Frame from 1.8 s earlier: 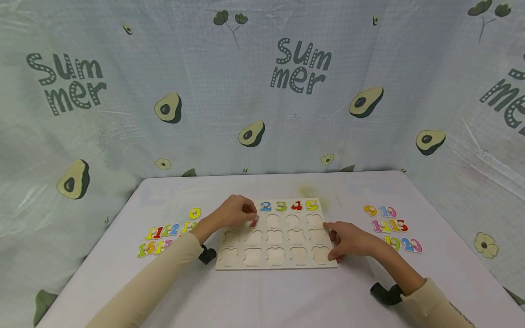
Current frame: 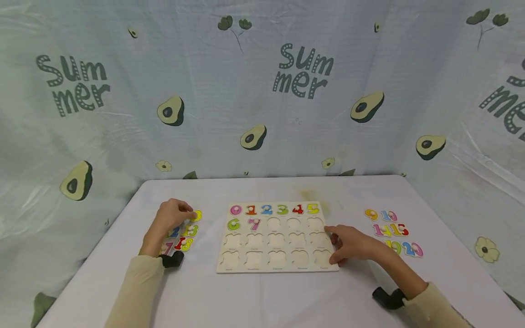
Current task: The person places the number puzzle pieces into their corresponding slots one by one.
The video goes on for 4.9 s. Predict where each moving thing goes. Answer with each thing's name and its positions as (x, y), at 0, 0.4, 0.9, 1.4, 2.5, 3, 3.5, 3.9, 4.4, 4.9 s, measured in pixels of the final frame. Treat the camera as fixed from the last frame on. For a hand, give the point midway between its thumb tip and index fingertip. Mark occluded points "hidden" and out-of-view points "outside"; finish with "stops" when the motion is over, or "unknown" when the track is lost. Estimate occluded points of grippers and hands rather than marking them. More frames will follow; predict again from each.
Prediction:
yellow number 8 puzzle piece: (197, 216) (198, 216) (199, 216) (202, 215) (215, 214) (222, 214) (228, 215) (234, 217) (241, 219) (244, 222)
left hand: (190, 214) (193, 216) (194, 216) (197, 214) (210, 215) (216, 215) (223, 214) (229, 216) (236, 218) (239, 221)

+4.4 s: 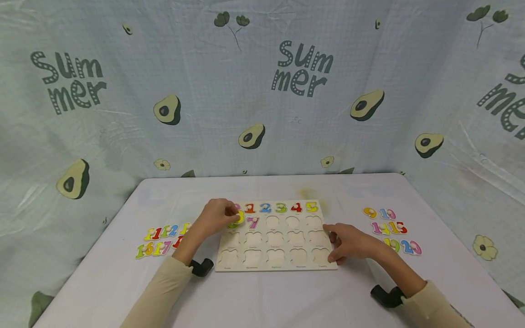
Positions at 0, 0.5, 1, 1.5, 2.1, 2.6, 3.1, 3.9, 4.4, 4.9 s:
yellow number 8 puzzle piece: (240, 218) (243, 221) (248, 217) (250, 214) (258, 217) (264, 220) (269, 223) (273, 224) stops
left hand: (235, 217) (237, 220) (242, 217) (246, 215) (253, 218) (259, 220) (263, 222) stops

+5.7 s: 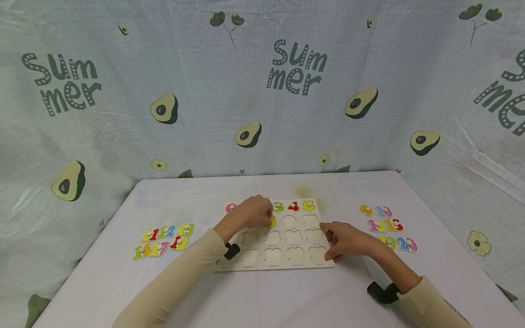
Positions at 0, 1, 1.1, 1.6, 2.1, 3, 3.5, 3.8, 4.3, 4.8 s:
left hand: (266, 221) (221, 241) (219, 246) (220, 254) stops
right hand: (318, 242) (318, 242) (318, 242) (318, 242) (322, 236) (359, 201) (362, 208) stops

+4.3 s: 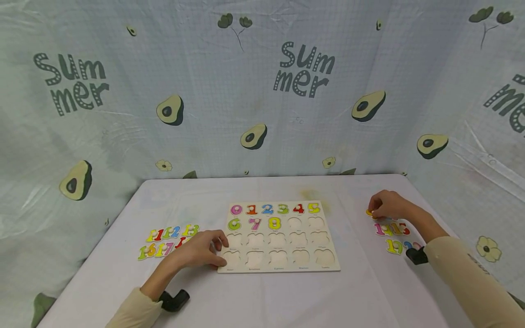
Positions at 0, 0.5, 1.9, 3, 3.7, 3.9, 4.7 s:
orange number 9 puzzle piece: (370, 212) (370, 212) (351, 209) (328, 210) (310, 218) (305, 218) (300, 221)
right hand: (368, 215) (368, 214) (348, 211) (324, 212) (307, 219) (303, 221) (297, 222)

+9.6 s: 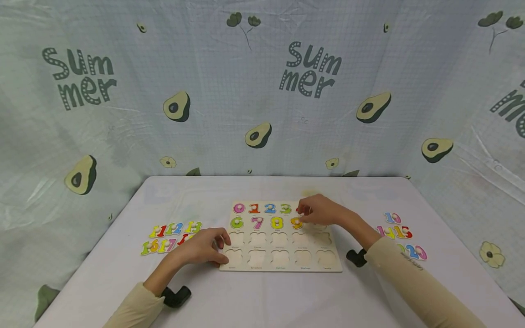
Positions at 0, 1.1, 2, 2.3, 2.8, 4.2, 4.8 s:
blue number 10 puzzle piece: (393, 219) (393, 219) (393, 219) (393, 217) (391, 218) (388, 214) (381, 210)
right hand: (296, 219) (351, 207) (385, 209) (388, 212) (388, 216) (386, 213) (378, 209)

